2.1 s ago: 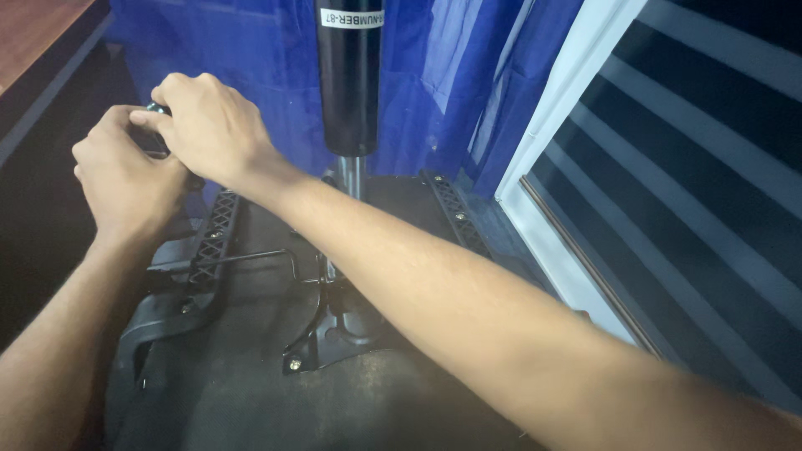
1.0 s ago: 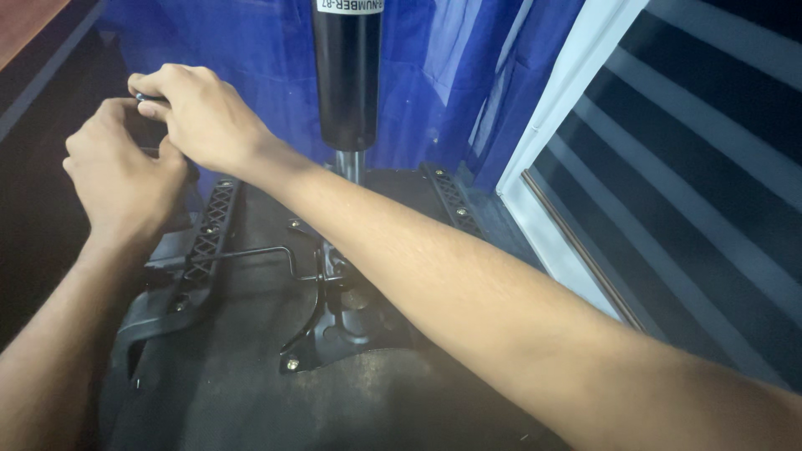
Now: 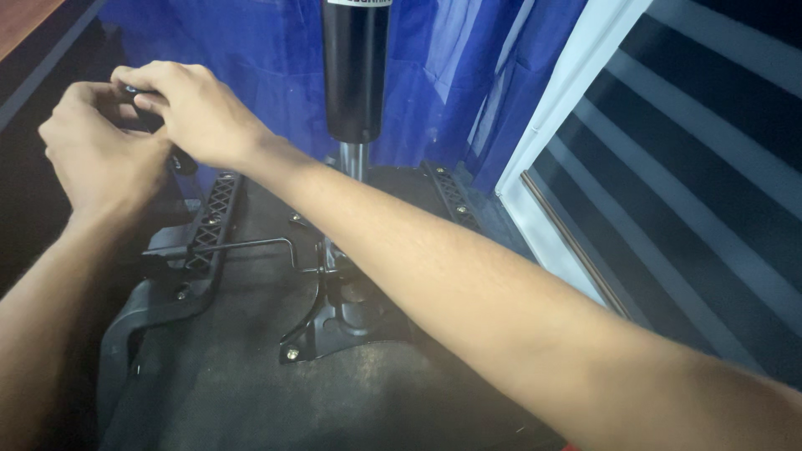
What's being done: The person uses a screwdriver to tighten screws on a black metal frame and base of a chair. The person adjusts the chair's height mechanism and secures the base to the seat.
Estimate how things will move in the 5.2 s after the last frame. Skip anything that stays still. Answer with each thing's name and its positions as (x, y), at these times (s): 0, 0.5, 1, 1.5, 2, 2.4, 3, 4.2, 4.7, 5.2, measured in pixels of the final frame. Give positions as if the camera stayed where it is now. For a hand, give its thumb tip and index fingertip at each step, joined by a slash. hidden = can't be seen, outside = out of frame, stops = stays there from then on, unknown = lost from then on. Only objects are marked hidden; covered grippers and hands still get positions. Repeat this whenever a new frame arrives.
left hand: (168, 119)/(121, 98) (152, 136)/(139, 110) (178, 127)/(149, 105) (177, 124)/(141, 107) (185, 129)/(176, 115) (180, 126)/(163, 101) (187, 112)/(120, 87) (182, 128)/(130, 107) (179, 114)/(140, 113) (165, 130)/(152, 107)
right hand: (144, 99)/(117, 71) (129, 91)/(127, 76) (139, 87)/(138, 76) (151, 85)/(136, 72) (162, 89)/(179, 76) (160, 90)/(148, 65) (165, 89)/(151, 70) (165, 105)/(131, 75) (164, 103)/(144, 85) (143, 99)/(152, 79)

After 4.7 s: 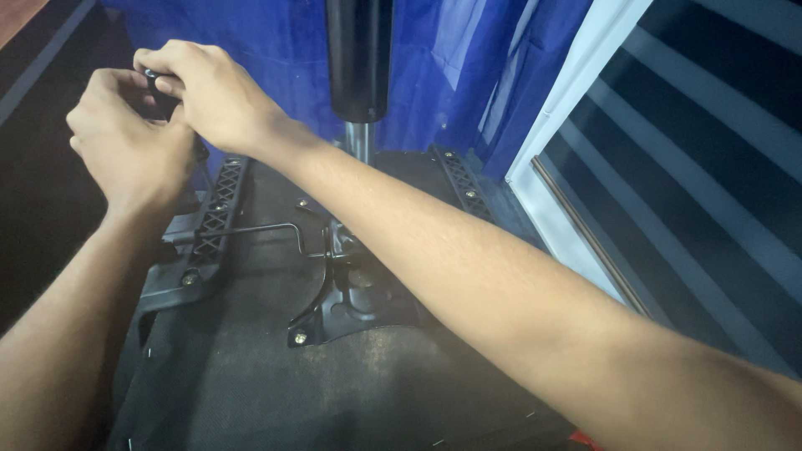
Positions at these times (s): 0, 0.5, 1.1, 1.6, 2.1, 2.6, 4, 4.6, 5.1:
left hand: (183, 92)/(143, 91) (169, 109)/(155, 86) (166, 108)/(142, 77) (166, 87)/(129, 83) (180, 95)/(140, 87) (167, 107)/(151, 80) (171, 113)/(156, 88) (190, 95)/(156, 94) (178, 110)/(173, 94)
right hand: (168, 81)/(147, 62) (147, 76)/(156, 56) (141, 74)/(130, 48) (144, 77)/(137, 54) (151, 70)/(134, 47) (149, 69)/(165, 67) (153, 87)/(176, 86) (156, 70)/(152, 57) (154, 61)/(150, 44)

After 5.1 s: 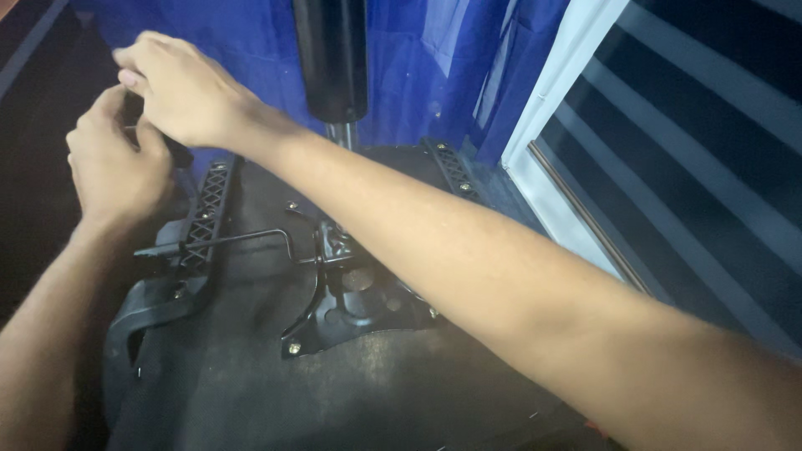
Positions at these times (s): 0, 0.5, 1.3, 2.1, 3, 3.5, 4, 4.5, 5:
black-handled screwdriver: (178, 152) (172, 153) (168, 152) (173, 161) (165, 156) (174, 166) stops
left hand: (149, 117)/(143, 101) (151, 112)/(112, 100) (140, 117)/(123, 97) (153, 104)/(114, 104) (145, 116)/(103, 86) (144, 109)/(102, 110) (137, 121)/(120, 111) (140, 113)/(106, 112) (141, 108)/(110, 108)
right hand: (120, 68)/(115, 50) (128, 79)/(105, 46) (113, 75)/(102, 49) (111, 86)/(104, 64) (108, 81)/(92, 65) (105, 90)/(98, 68) (99, 90)/(114, 77) (112, 88)/(103, 83) (106, 88)/(112, 87)

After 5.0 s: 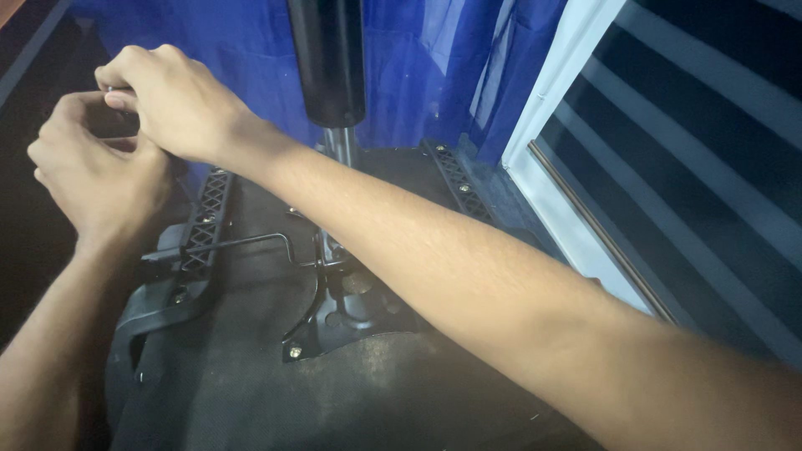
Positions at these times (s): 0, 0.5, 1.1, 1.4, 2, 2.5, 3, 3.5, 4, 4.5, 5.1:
black-handled screwdriver: (175, 165) (174, 168) (176, 169) (177, 169) (177, 173) (178, 166) (163, 159) (169, 148) (170, 160) stops
left hand: (145, 111)/(114, 111) (141, 135)/(131, 108) (146, 110)/(111, 111) (146, 114)/(117, 102) (145, 119)/(92, 87) (140, 118)/(117, 99) (134, 129)/(116, 92) (184, 189)/(167, 177) (151, 107)/(111, 87) (137, 119)/(127, 109) (150, 98)/(109, 82)
right hand: (109, 90)/(116, 88) (112, 88)/(101, 68) (130, 93)/(108, 65) (117, 96)/(124, 73) (129, 95)/(99, 63) (113, 97)/(106, 75) (113, 106)/(101, 59) (118, 99)/(99, 67) (120, 90)/(101, 63) (110, 86)/(113, 59) (127, 79)/(120, 56)

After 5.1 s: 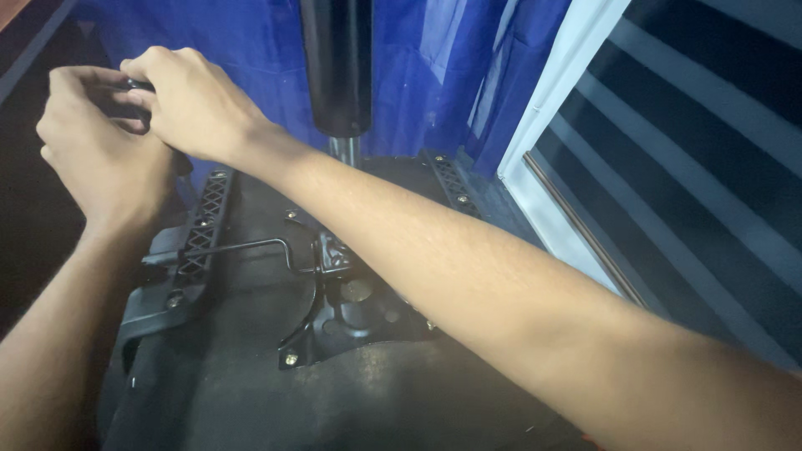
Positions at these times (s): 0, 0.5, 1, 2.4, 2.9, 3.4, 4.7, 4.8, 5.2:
black-handled screwdriver: (179, 163) (179, 157) (182, 163) (268, 180) (247, 240) (254, 259) (445, 296) (440, 295) (414, 297)
left hand: (156, 106)/(116, 90) (149, 122)/(132, 86) (158, 120)/(125, 106) (93, 195)/(93, 189) (96, 231)/(125, 262) unknown
right hand: (134, 87)/(127, 64) (132, 90)/(159, 90) (144, 91)/(119, 63) (243, 172)/(273, 161) (269, 243)/(281, 239) (289, 292)/(260, 257) (446, 326)/(472, 299) (453, 316)/(494, 286) (415, 295)/(467, 206)

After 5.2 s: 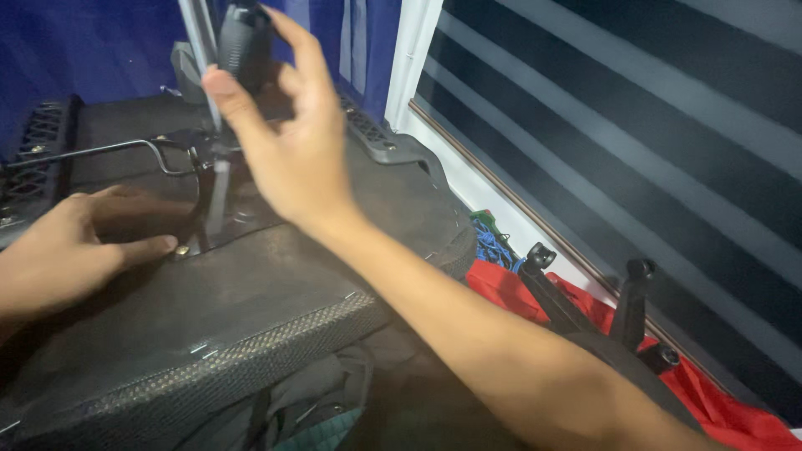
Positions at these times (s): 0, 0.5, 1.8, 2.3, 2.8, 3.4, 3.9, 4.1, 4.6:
black-handled screwdriver: (233, 106) (192, 105) (190, 87) (334, 78) (342, 85) (331, 88) (339, 97) (347, 103) (347, 108)
left hand: (172, 244)/(181, 216) (171, 249)/(172, 226) (175, 247)/(166, 221) (318, 210)/(308, 194) (319, 205)/(313, 194) (319, 207)/(313, 194) (301, 188)/(301, 174) (297, 187)/(296, 162) (306, 210)/(316, 182)
right hand: (218, 82)/(265, 22) (160, 86)/(201, 11) (146, 76)/outside (312, 50)/outside (317, 61)/outside (307, 108)/(376, 25) (319, 149)/(326, 127) (324, 150)/(330, 136) (327, 157)/(328, 155)

